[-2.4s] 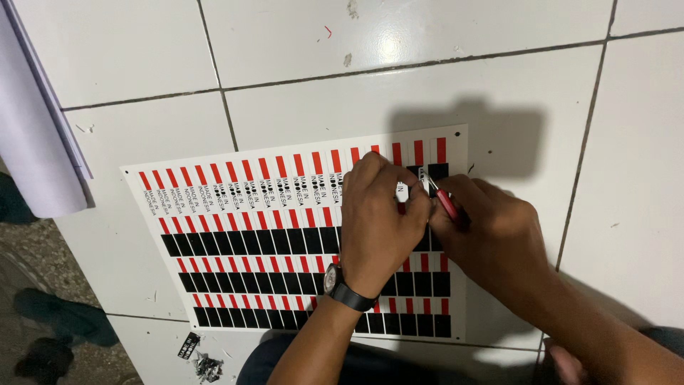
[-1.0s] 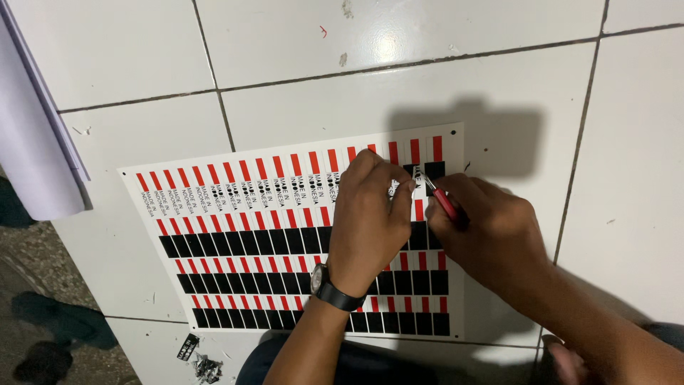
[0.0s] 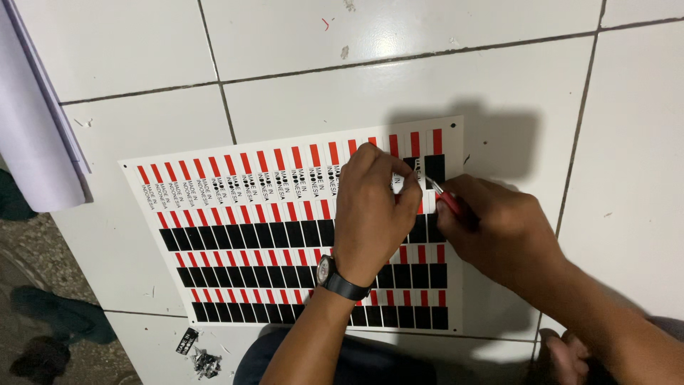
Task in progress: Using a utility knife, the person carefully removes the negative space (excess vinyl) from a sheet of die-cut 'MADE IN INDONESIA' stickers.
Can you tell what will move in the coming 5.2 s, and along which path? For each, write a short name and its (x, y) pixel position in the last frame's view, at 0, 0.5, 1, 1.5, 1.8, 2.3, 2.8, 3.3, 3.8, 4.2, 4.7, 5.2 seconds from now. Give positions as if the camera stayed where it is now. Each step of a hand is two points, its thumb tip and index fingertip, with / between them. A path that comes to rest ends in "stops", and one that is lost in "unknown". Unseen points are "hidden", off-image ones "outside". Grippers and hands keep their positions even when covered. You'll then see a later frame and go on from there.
red utility knife: (452, 204) (497, 155) (518, 172) stops
right hand: (454, 205)/(456, 206) (485, 168)/(498, 127) (462, 197)/(425, 178) (460, 194)/(428, 175) (463, 192)/(427, 175) (468, 191)/(425, 175) (466, 191)/(424, 179) (464, 192)/(425, 176) (470, 194)/(425, 175) (468, 193)/(425, 175) (475, 191)/(426, 172) (475, 192)/(427, 174)

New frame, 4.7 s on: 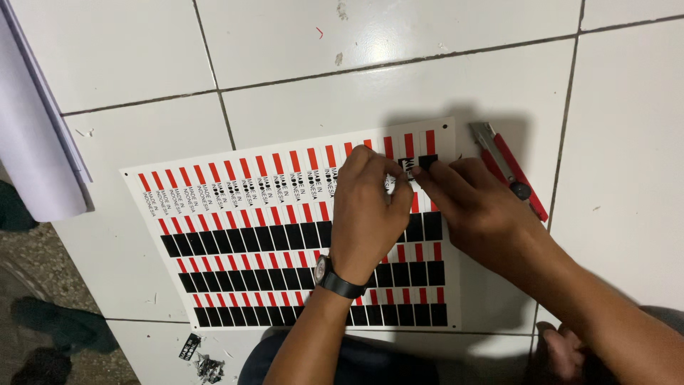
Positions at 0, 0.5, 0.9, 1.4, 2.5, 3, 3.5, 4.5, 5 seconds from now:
left hand: (399, 177)/(400, 176) (400, 178)/(400, 176) (401, 178)/(402, 175) (399, 176)/(401, 175) (398, 178)/(399, 179) (394, 178)/(395, 181) (390, 178)/(390, 181) (379, 171)/(382, 183) (383, 172)/(385, 181)
right hand: (467, 188)/(418, 172) (466, 190)/(419, 174) (462, 192)/(418, 177) (467, 190)/(419, 177) (459, 186)/(418, 170) (457, 198)/(416, 173) (455, 199)/(419, 172) (439, 197)/(415, 174) (440, 195)/(415, 174)

